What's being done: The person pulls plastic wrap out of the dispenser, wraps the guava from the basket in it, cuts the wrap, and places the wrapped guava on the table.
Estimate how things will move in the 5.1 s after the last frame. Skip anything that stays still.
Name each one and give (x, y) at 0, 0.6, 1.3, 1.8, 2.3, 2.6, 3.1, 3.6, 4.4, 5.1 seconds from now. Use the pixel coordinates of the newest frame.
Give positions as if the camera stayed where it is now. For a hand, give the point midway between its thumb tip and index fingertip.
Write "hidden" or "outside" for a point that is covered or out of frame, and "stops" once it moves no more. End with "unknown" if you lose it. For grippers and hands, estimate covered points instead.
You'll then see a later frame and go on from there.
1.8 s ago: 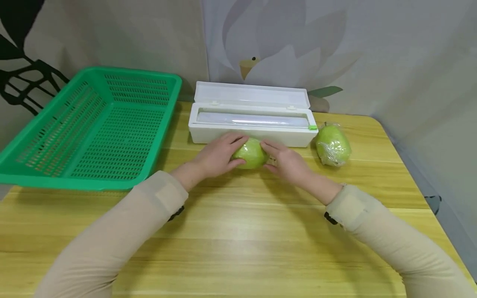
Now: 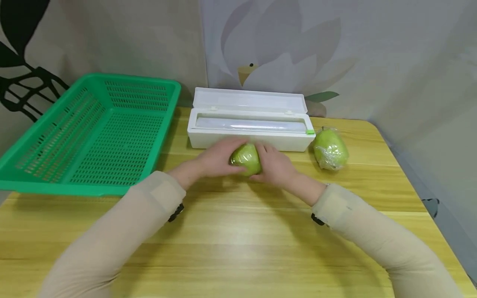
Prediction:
green guava in clear plastic wrap: (247, 160) (252, 163) (250, 165) (251, 164) (250, 165) (251, 163) (255, 167) (254, 168) (250, 173) (264, 173)
left hand: (242, 154) (218, 162) (230, 154) (236, 148) (240, 164) (243, 161) (248, 166) (246, 166) (240, 162) (253, 163)
right hand: (249, 161) (258, 165) (255, 166) (255, 166) (254, 163) (251, 163) (257, 168) (259, 166) (263, 169) (273, 164)

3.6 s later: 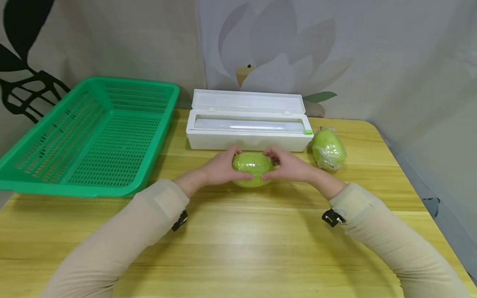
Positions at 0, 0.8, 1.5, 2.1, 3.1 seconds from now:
green guava in clear plastic wrap: (253, 168) (249, 173) (262, 173) (309, 174) (309, 172)
left hand: (244, 166) (239, 162) (251, 164) (296, 168) (289, 163)
right hand: (257, 166) (261, 169) (271, 164) (315, 164) (319, 161)

